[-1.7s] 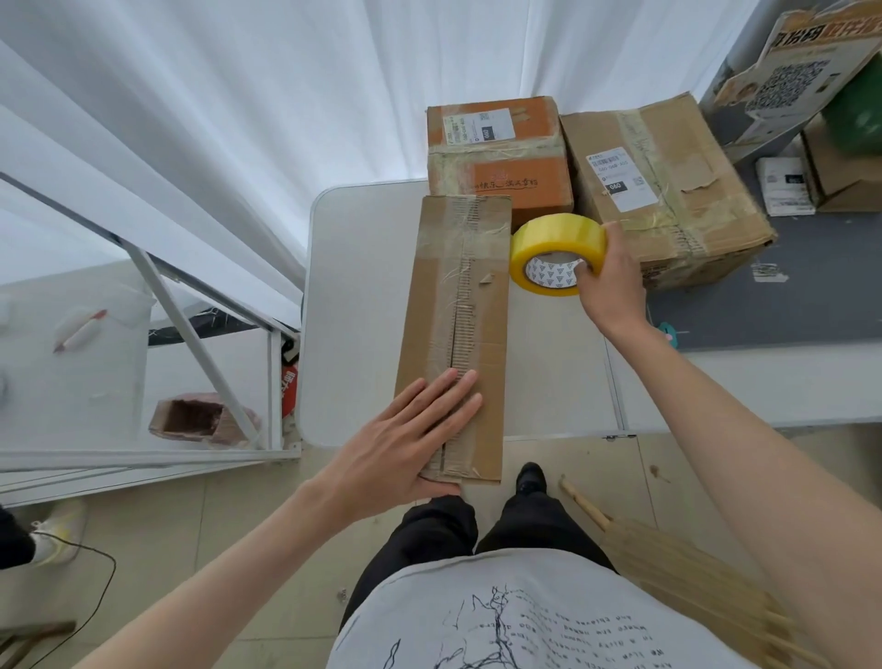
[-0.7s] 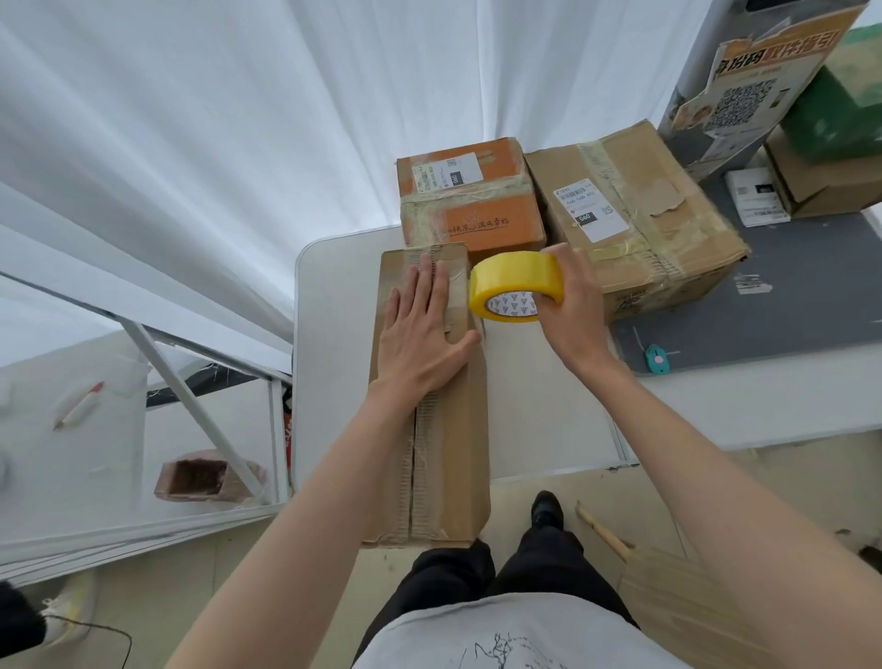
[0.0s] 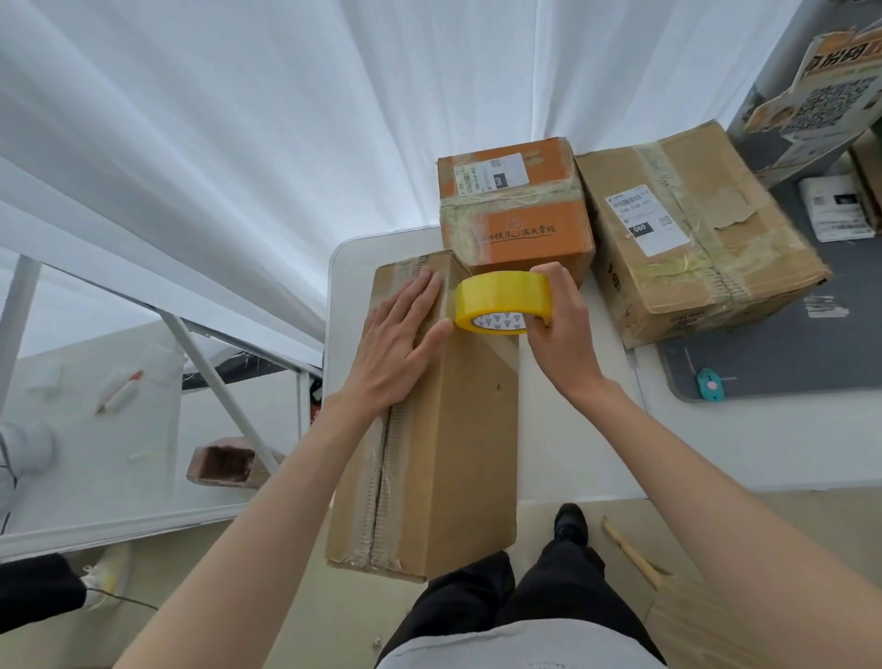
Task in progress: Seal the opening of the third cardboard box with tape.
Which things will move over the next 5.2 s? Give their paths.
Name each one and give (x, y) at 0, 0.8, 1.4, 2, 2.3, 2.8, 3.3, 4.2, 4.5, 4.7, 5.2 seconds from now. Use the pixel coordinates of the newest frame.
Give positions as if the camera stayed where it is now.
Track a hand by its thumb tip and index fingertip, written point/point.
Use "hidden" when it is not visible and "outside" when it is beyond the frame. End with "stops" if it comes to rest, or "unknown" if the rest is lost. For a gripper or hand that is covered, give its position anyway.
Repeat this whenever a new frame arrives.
plain brown narrow cardboard box: (427, 414) (420, 416) (475, 434) (500, 428) (493, 426) stops
yellow packing tape roll: (502, 303) (463, 303) (413, 329) (442, 330) (514, 322) (502, 329) (497, 328) (492, 328) (485, 329) stops
left hand: (444, 317)/(435, 269) (412, 275)/(373, 252) (384, 336)/(401, 341) (417, 325)/(423, 336) (410, 325)/(424, 340) (392, 361)/(388, 339) (446, 384)/(413, 347) (476, 375)/(431, 337) (482, 375)/(438, 335) (484, 378)/(445, 334) (492, 381)/(445, 337)
right hand: (532, 305)/(528, 283) (478, 317)/(488, 291) (434, 336)/(446, 315) (474, 329)/(469, 314) (539, 323)/(536, 304) (527, 328)/(529, 310) (524, 324)/(526, 309) (520, 334)/(521, 312) (506, 336)/(514, 317) stops

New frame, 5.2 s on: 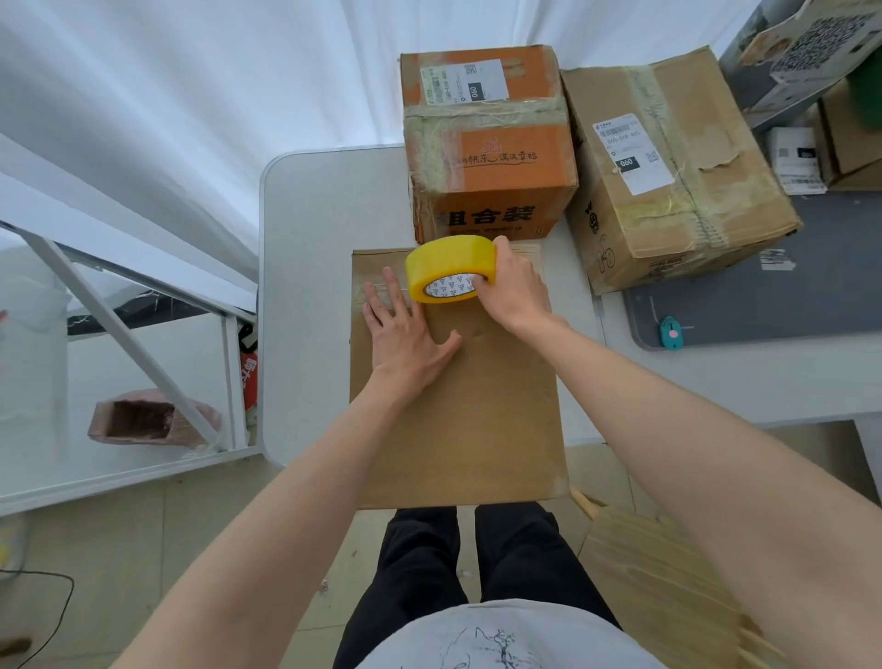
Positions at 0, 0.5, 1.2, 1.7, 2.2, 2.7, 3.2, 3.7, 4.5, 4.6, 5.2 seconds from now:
yellow packing tape roll: (451, 269) (496, 263) (496, 262) (487, 265) (487, 267) (497, 267) (506, 265) (499, 265) (526, 262) (526, 264) (538, 261)
left hand: (462, 327)/(409, 277) (463, 329)/(413, 272) (486, 329)/(444, 270) (493, 332)/(448, 280) (494, 335)/(453, 286) (494, 339)/(459, 280) (502, 336)/(468, 286) (503, 339)/(468, 287) (493, 315)/(476, 276) (481, 293)/(478, 280) (482, 286)/(463, 273)
right hand: (477, 274)/(492, 261) (524, 266)/(530, 245) (531, 265)/(532, 245) (503, 268)/(516, 260) (509, 270)/(518, 262) (528, 264)/(535, 259) (533, 267)/(534, 250) (516, 269)/(526, 266) (545, 268)/(549, 263) (544, 268)/(545, 264) (570, 260)/(565, 256)

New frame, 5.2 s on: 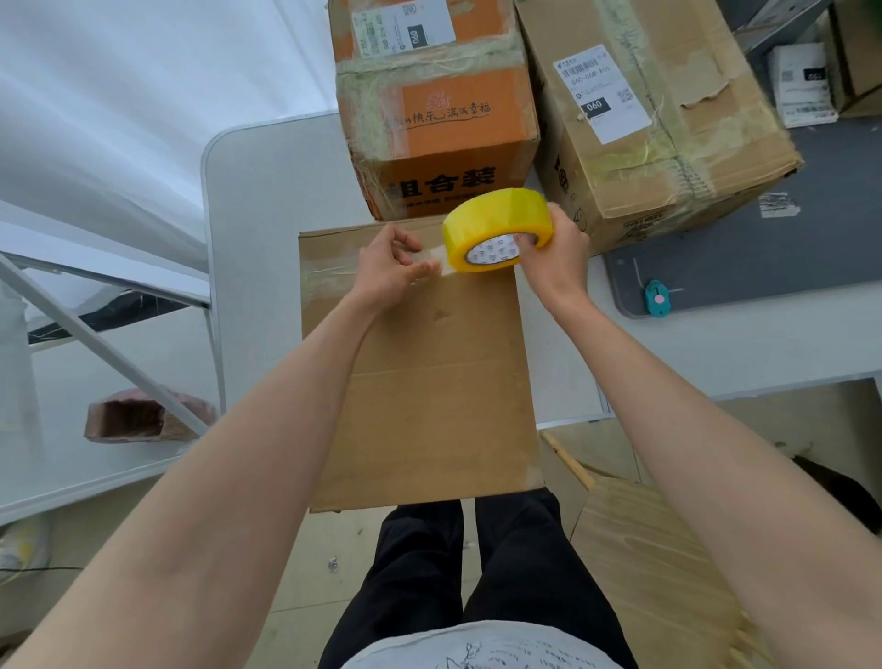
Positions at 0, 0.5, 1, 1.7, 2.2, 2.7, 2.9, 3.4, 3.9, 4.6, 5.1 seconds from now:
plain brown narrow cardboard box: (416, 361) (416, 361) (416, 361) (416, 361) (416, 361) (416, 361) (416, 361) (416, 361) (416, 361) (389, 366) (383, 362)
yellow packing tape roll: (498, 230) (538, 228) (508, 253) (537, 268) (546, 271) (543, 278) (535, 280) (528, 289) (529, 278) (529, 277) (534, 242)
left hand: (438, 264)/(417, 250) (447, 265)/(420, 219) (422, 280)/(407, 223) (420, 280)/(406, 226) (421, 281)/(408, 228) (469, 312)/(446, 267) (493, 315)/(474, 262) (494, 349)/(406, 288) (491, 353)/(414, 283) (275, 354)/(269, 368) (271, 344)/(278, 358)
right hand: (532, 227)/(527, 222) (551, 230)/(545, 231) (488, 263)/(498, 259) (564, 271)/(556, 269) (571, 279)/(562, 281) (548, 282)/(556, 272) (529, 290)/(541, 286) (512, 296)/(496, 310) (513, 290)/(501, 296) (507, 293)/(490, 302) (512, 265)/(506, 268)

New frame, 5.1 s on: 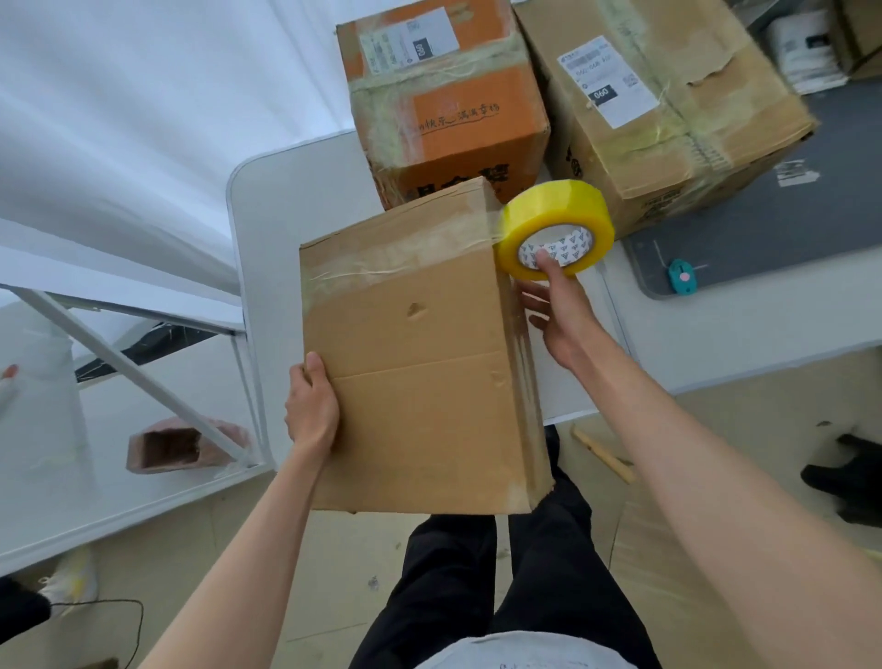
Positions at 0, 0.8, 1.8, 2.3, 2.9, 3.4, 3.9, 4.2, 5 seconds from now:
plain brown narrow cardboard box: (420, 356) (394, 374) (414, 367) (414, 373) (417, 368) (421, 350) stops
yellow packing tape roll: (554, 230) (348, 159) (298, 166) (350, 156) (347, 150) (370, 148) (362, 148) (368, 147) (391, 119)
left hand: (306, 353)/(312, 369) (380, 236)/(333, 188) (357, 225)/(347, 214) (356, 222)/(342, 191) (357, 222)/(337, 183) (356, 220)/(324, 160) (367, 246)/(328, 187) (362, 248)/(322, 186) (367, 247)/(312, 176)
right hand: (534, 254)/(527, 259) (367, 173)/(418, 151) (344, 158)/(329, 83) (390, 168)/(408, 95) (385, 148)/(408, 83) (398, 151)/(421, 99) (386, 153)/(418, 95) (408, 141)/(411, 78) (439, 98)/(433, 29)

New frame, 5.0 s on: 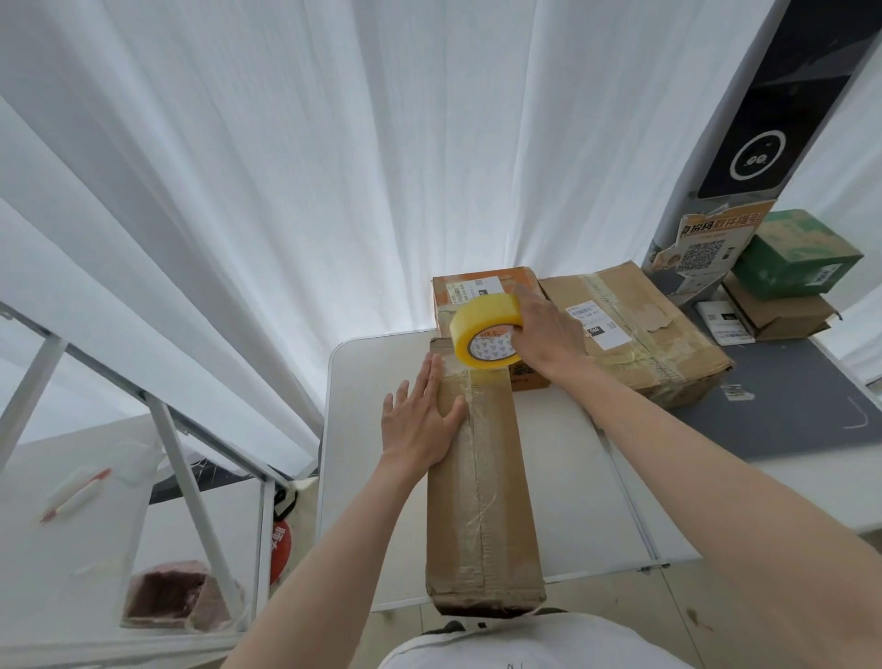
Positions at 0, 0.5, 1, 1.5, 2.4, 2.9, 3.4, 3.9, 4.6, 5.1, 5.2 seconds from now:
yellow packing tape roll: (488, 331) (510, 334) (529, 343) (559, 354) (577, 372) (579, 387) (558, 390) (557, 390) (585, 388) stops
left hand: (461, 395)/(433, 353) (467, 395)/(443, 354) (470, 394)/(445, 352) (471, 394)/(449, 352) (476, 393)/(460, 351) (539, 386)/(479, 340) (536, 401)/(491, 348) (542, 398)/(504, 349) stops
right hand: (514, 325)/(514, 298) (532, 329)/(533, 297) (557, 340)/(557, 309) (586, 354)/(586, 324) (601, 375)/(602, 348) (596, 393)/(603, 375) (573, 402)/(576, 380) (544, 398)/(551, 366) (636, 411)/(638, 415) (680, 461)/(669, 446) (674, 462)/(668, 447)

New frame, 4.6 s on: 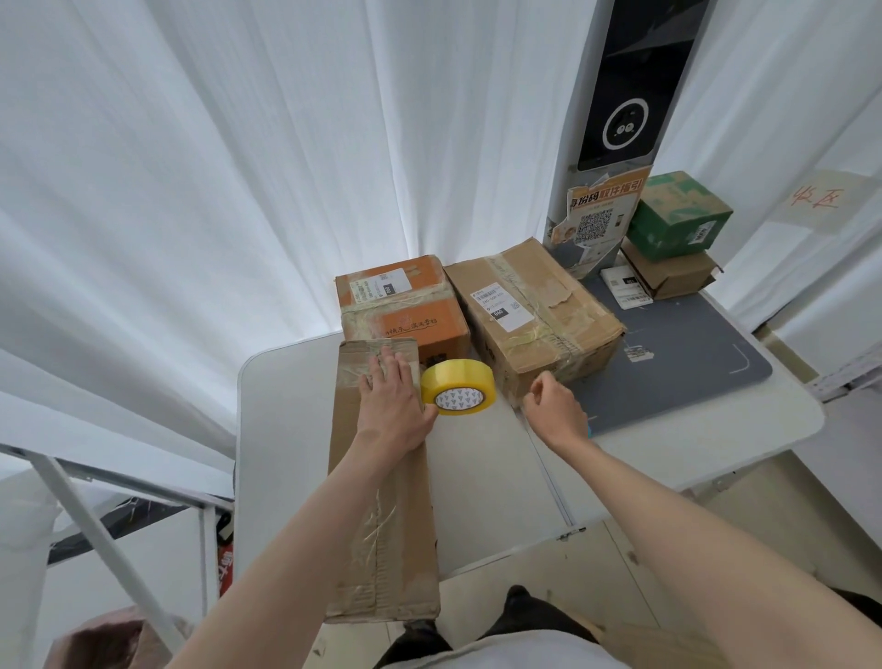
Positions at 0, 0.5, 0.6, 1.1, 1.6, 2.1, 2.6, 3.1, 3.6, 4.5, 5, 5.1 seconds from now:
yellow packing tape roll: (458, 388) (458, 388) (458, 388) (458, 388) (458, 388) (458, 388) (458, 388) (455, 378) (454, 378) (456, 371) stops
small teal box cutter: (578, 424) (579, 424) (579, 424) (577, 416) (567, 411) (522, 353) (483, 381) (448, 391) (440, 380) (425, 361) (509, 422) (533, 426)
left hand: (436, 397)/(398, 352) (440, 396)/(401, 351) (439, 395)/(400, 351) (441, 398)/(398, 348) (442, 401)/(400, 349) (430, 347)/(423, 340) (476, 339)/(462, 347) (466, 352)/(431, 360) (468, 365)/(458, 370) (464, 361)/(458, 369) stops
right hand: (531, 392)/(534, 396) (584, 431)/(577, 417) (580, 432)/(577, 417) (577, 433)/(592, 417) (560, 425)/(572, 424) (521, 361)/(512, 357) (487, 387)/(480, 384) (452, 399)/(447, 393) (444, 383)/(445, 389) (429, 368)/(439, 357) (514, 428)/(508, 429) (541, 431)/(535, 429)

